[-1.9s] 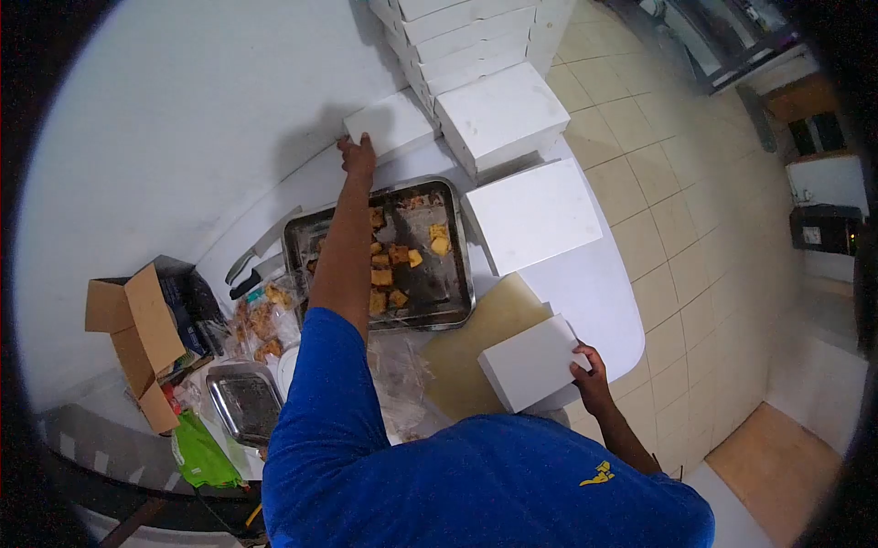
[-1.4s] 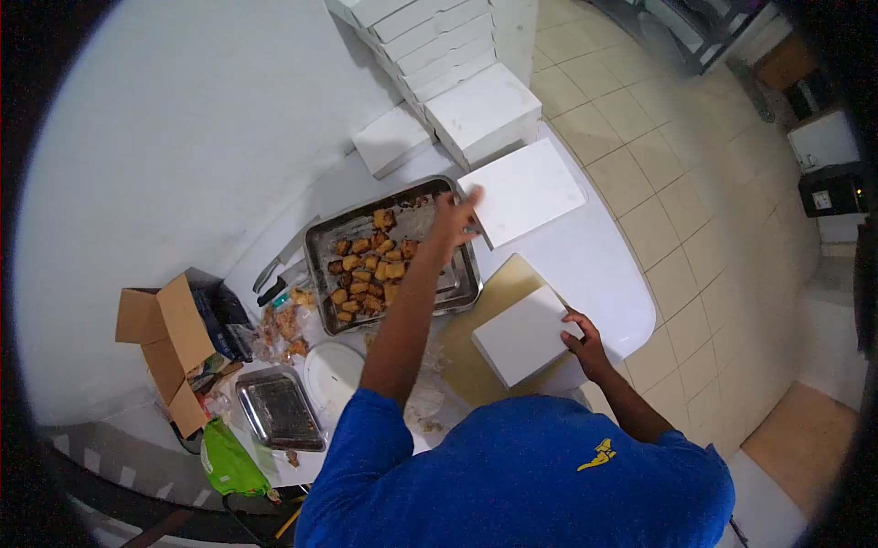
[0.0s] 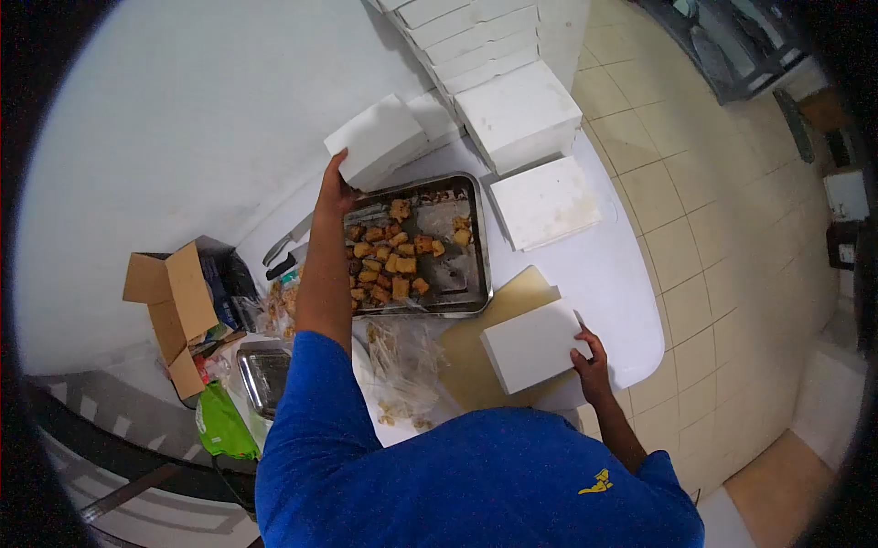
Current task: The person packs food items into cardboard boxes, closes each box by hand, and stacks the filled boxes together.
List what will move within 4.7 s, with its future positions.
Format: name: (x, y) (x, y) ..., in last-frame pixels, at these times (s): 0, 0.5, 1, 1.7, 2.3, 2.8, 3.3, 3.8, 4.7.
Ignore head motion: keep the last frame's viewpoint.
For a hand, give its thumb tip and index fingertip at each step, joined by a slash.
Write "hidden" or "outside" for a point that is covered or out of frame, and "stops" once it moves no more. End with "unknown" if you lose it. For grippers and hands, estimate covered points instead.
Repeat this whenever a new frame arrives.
white cardboard food box: (534, 345) (533, 338) (515, 309) (368, 176) (397, 100) (409, 127) stops
white cardboard food box: (376, 140) (402, 112) (400, 154) stops
stained white cardboard food box: (545, 201) (545, 201) (545, 201) (542, 200) (539, 199) (544, 214) (495, 241) (371, 97) (401, 112)
white cardboard food box: hidden hidden hidden hidden hidden hidden (574, 245) (549, 223) (556, 220)
left hand: (341, 148)/(353, 148) (358, 121)/(372, 127) (423, 265)/(415, 255) (336, 207)/(336, 204) (356, 116)/(360, 120) (516, 242)/(498, 230) (447, 264)/(450, 256) (325, 121)/(329, 116) (534, 248)/(519, 238)
right hand: (571, 353)/(576, 338) (569, 344)/(573, 331) (550, 322)/(554, 306) (560, 206)/(591, 176) (562, 194)/(575, 178) (567, 215)/(578, 197) (558, 294)/(565, 252) (574, 233)/(603, 207) (597, 251)/(603, 240)

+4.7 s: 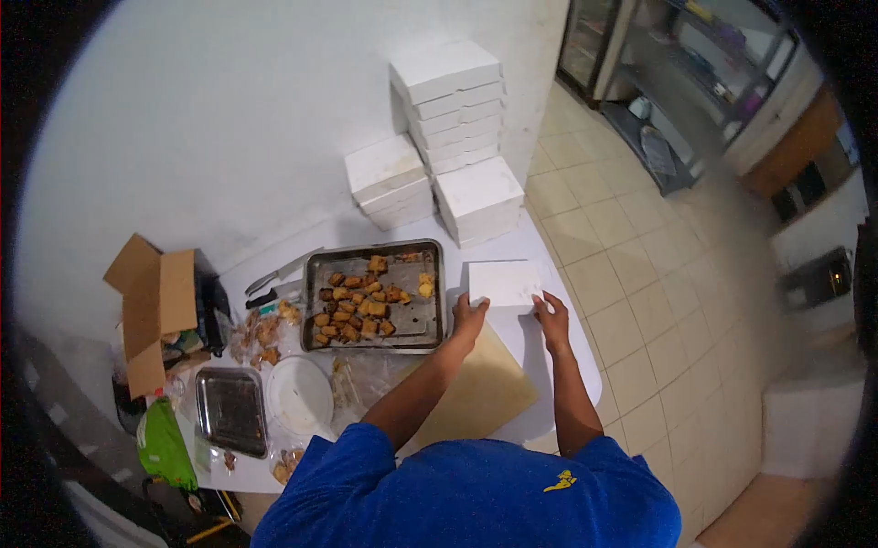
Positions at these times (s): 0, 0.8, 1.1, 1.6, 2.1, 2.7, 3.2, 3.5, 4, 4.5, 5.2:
white cardboard food box: (503, 284) (367, 160) (379, 156) (386, 160) (386, 160) (386, 160) (386, 160) (386, 160) (386, 160) hidden hidden
white cardboard food box: (479, 188) (479, 188) (479, 188) (478, 187) (483, 197) (513, 238) (470, 351) (480, 381) (471, 389) stops
white cardboard food box: (488, 221) (488, 221) (488, 221) (486, 217) (490, 228) (516, 278) (474, 390) (481, 425) (477, 440) stops
left hand: (484, 301)/(472, 296) (343, 167)/(328, 175) (351, 166)/(338, 178) (448, 188)/(441, 198) (465, 198)/(458, 209) (485, 245)/(487, 248) (441, 363)/(445, 355) (450, 396)/(450, 383) (463, 436)/(426, 382) (466, 435)/(443, 387) (465, 436)/(429, 388)
right hand: (535, 300)/(541, 294) (487, 377)/(483, 367) (507, 354)/(504, 345) (513, 185)/(522, 182) (508, 200)/(520, 203) (546, 256)/(551, 243) (499, 377)/(513, 356) (504, 408)/(517, 387) (489, 433)/(455, 389) (478, 435)/(462, 387) (490, 436)/(461, 394)

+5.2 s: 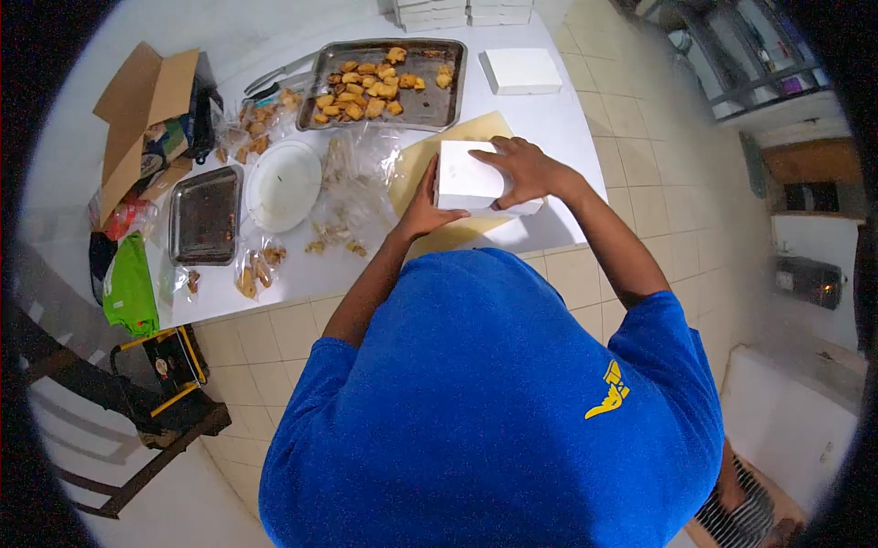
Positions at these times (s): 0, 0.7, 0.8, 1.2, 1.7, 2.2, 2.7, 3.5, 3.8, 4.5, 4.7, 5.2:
small clear bag of fried food: (246, 279) (246, 279) (246, 279) (246, 279) (246, 279) (251, 284) (252, 278) (337, 248) (345, 244) (493, 173) (486, 176) (501, 192)
left hand: (467, 216)/(436, 155) (454, 200)/(435, 166) (453, 199)/(435, 167) (452, 200)/(433, 173) (322, 279)/(317, 270) (258, 291)/(242, 288) (267, 284)/(258, 278) (320, 249)/(320, 243) (329, 246)/(328, 245) (320, 221)/(316, 210) (326, 238)/(312, 230) (367, 185)/(353, 174)
right hand: (500, 206)/(475, 153) (499, 96)/(493, 82) (502, 93)/(499, 78) (504, 98)/(509, 73) (396, 211)/(381, 189) (327, 271)/(319, 267) (249, 275)/(246, 256) (346, 246)/(335, 244) (330, 259)/(335, 232) (478, 194)/(498, 154) (462, 194)/(486, 149) (533, 116)/(571, 87)

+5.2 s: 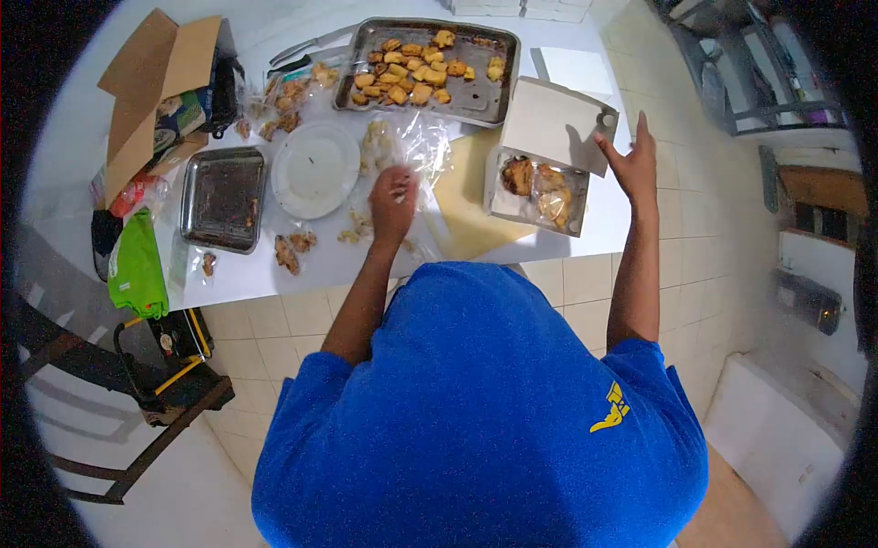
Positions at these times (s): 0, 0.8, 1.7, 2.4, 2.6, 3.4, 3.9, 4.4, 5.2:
white cardboard food box: (539, 186) (540, 186) (540, 188) (540, 188) (540, 188) (545, 189) (542, 193) (539, 189) (515, 89)
small clear bag of garnish: (412, 247) (412, 247) (402, 215) (477, 223) (515, 202) (524, 201) hidden hidden hidden
left hand: (418, 181)/(403, 167) (447, 168)/(444, 140) (408, 221)/(408, 213) (477, 233)/(479, 213) (509, 209)/(509, 192) (497, 174)/(491, 146) (477, 187)/(507, 174) (491, 208)/(496, 170) (497, 131)/(488, 93)
right hand: (599, 136)/(639, 114) (594, 177)/(596, 161) (594, 182)/(619, 163) (488, 236)/(493, 224) (560, 204)/(575, 188) (608, 184)/(609, 165) (593, 218)/(589, 197) (576, 233)/(580, 202) (549, 133)/(559, 95)

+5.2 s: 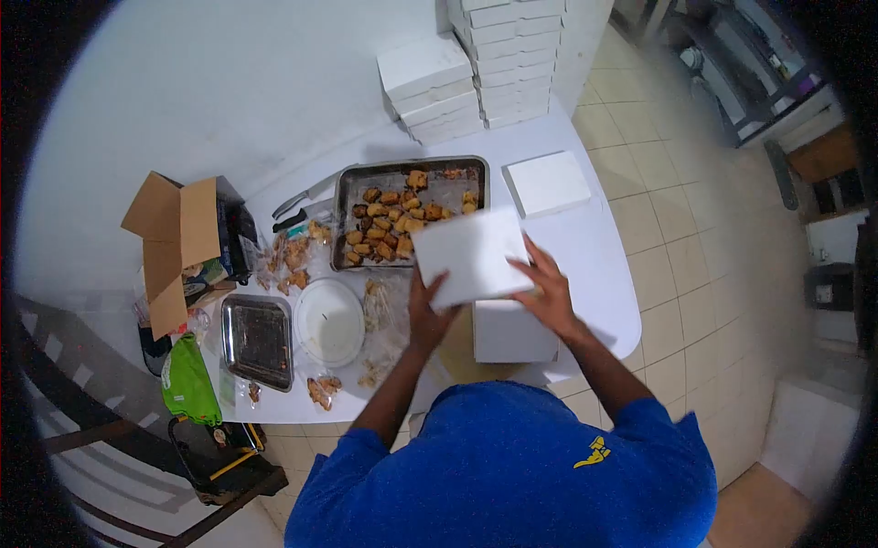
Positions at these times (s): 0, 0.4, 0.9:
white cardboard food box: (472, 256) (416, 61) (424, 49)
left hand: (463, 300)/(446, 270) (410, 85)/(380, 68) (419, 77)/(375, 57)
right hand: (509, 297)/(509, 261) (447, 87)/(444, 52) (525, 286)/(525, 258)

